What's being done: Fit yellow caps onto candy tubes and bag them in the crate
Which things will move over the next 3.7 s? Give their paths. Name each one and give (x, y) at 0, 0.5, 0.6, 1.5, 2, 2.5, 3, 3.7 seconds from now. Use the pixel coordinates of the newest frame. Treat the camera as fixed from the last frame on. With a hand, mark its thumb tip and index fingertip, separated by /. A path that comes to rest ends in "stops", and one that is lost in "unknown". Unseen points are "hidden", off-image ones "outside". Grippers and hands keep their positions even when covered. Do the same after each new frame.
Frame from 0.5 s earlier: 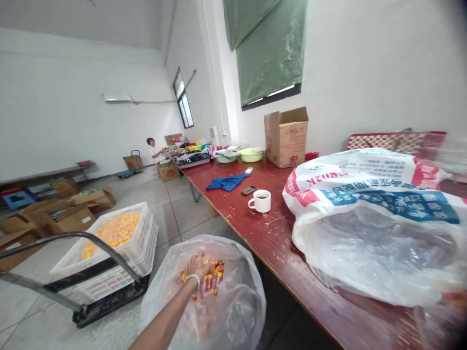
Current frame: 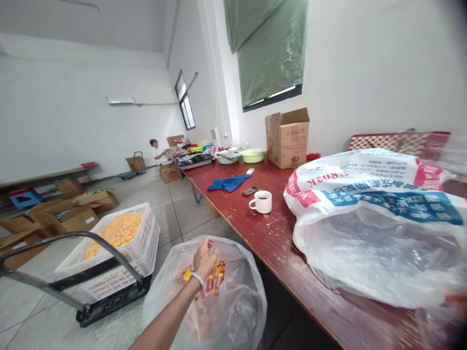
yellow-capped candy tube: hidden hidden hidden outside outside (372, 297) (337, 250) (363, 294)
left hand: (217, 250)/(217, 243) (283, 245)/(289, 244) (303, 247)/(313, 249) (335, 255)/(339, 261) outside outside (350, 260)/(350, 257) (379, 309)/(383, 303)

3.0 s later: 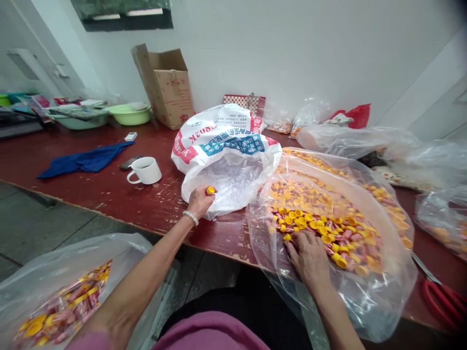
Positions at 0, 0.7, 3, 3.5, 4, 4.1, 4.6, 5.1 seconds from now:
yellow-capped candy tube: (210, 192) (222, 215) (53, 304) hidden hidden hidden hidden hidden
yellow-capped candy tube: hidden (279, 235) (66, 293) hidden hidden hidden hidden hidden
yellow-capped candy tube: hidden hidden hidden hidden hidden hidden (260, 228) (237, 245)
left hand: (217, 195)/(218, 192) (229, 219)/(232, 213) (81, 295)/(67, 303) (225, 180)/(224, 182) (239, 174)/(236, 181) (235, 176)/(232, 182) (228, 243)/(233, 217) (236, 267)/(243, 242)
right hand: (289, 240)/(291, 238) (280, 237)/(281, 234) (291, 235)/(290, 228) (290, 234)/(288, 230) (292, 233)/(292, 227) (291, 234)/(293, 229) (266, 233)/(265, 226) (242, 257)/(241, 246)

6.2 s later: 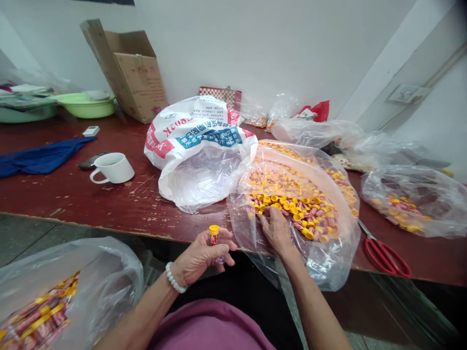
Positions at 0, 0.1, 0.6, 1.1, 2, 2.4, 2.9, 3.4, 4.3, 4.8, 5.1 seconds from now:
yellow-capped candy tube: (214, 235) (217, 235) (223, 236) (221, 239) (185, 255) (22, 301) hidden hidden hidden hidden hidden
yellow-capped candy tube: hidden hidden (245, 230) (229, 244) (196, 252) (38, 294) hidden hidden hidden hidden hidden
yellow-capped candy tube: hidden hidden hidden hidden hidden hidden hidden hidden (223, 238) (216, 241) (192, 217)
left hand: (232, 246)/(231, 236) (235, 247)/(234, 234) (239, 248)/(238, 242) (238, 252)/(230, 249) (202, 265)/(205, 257) (67, 291)/(54, 293) (90, 241)/(87, 229) (210, 181)/(213, 178) (218, 248)/(217, 240) (226, 245)/(227, 245) (199, 208)/(202, 213)
right hand: (261, 213)/(262, 211) (261, 212)/(261, 210) (257, 231)/(254, 224) (250, 259)/(232, 242) (196, 288)/(201, 241) (261, 211)/(264, 201) (255, 211)/(257, 208) (265, 218)/(264, 215) (227, 238)/(223, 224) (207, 273)/(214, 241) (271, 213)/(276, 204)

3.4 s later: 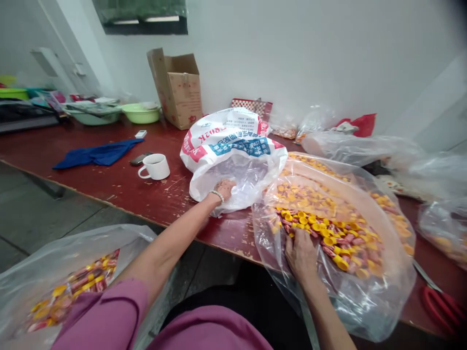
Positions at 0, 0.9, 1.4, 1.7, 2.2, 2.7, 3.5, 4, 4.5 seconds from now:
yellow-capped candy tube: hidden (248, 247) (240, 249) (218, 221) (231, 199) (226, 213) (239, 247) hidden hidden
yellow-capped candy tube: hidden hidden hidden hidden hidden (293, 225) (251, 250) hidden hidden
left hand: (235, 188)/(237, 186) (242, 256)/(241, 248) (251, 255)/(251, 255) (225, 213)/(228, 218) (229, 201)/(233, 199) (236, 222)/(239, 213) (257, 263)/(256, 260) unknown
right hand: (290, 235)/(289, 231) (253, 248)/(249, 233) (229, 279)/(238, 248) (298, 231)/(304, 222) (296, 238)/(296, 228) (295, 223)/(295, 220) (237, 271)/(250, 249) (294, 239)/(294, 234) (295, 234)/(294, 230)

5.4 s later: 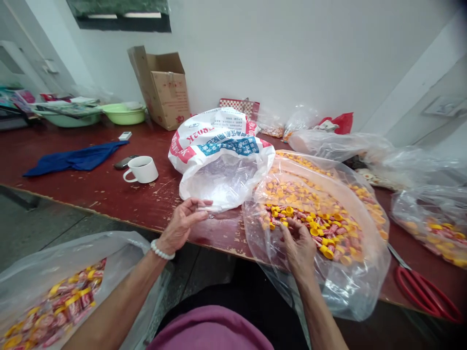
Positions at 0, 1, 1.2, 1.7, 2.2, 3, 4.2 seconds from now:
yellow-capped candy tube: (281, 224) (231, 249) (215, 240) (229, 186) (227, 189) (229, 237) hidden
yellow-capped candy tube: hidden hidden hidden hidden (279, 223) (242, 237) hidden
left hand: (207, 212)/(205, 206) (235, 235)/(234, 257) (223, 228)/(226, 236) (235, 189)/(233, 187) (231, 191)/(229, 181) (247, 249)/(249, 243) (153, 222)/(157, 215)
right hand: (282, 224)/(287, 220) (250, 257)/(233, 245) (275, 232)/(266, 223) (277, 227)/(274, 223) (283, 225)/(280, 221) (243, 256)/(247, 234) (270, 225)/(269, 218)

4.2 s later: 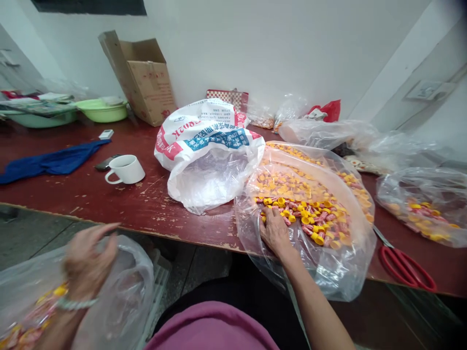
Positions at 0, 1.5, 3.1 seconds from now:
left hand: (138, 225)/(142, 218) (205, 224)/(203, 242) (235, 242)/(238, 232)
right hand: (263, 218)/(262, 210) (272, 220)/(270, 211) (244, 220)/(241, 212)

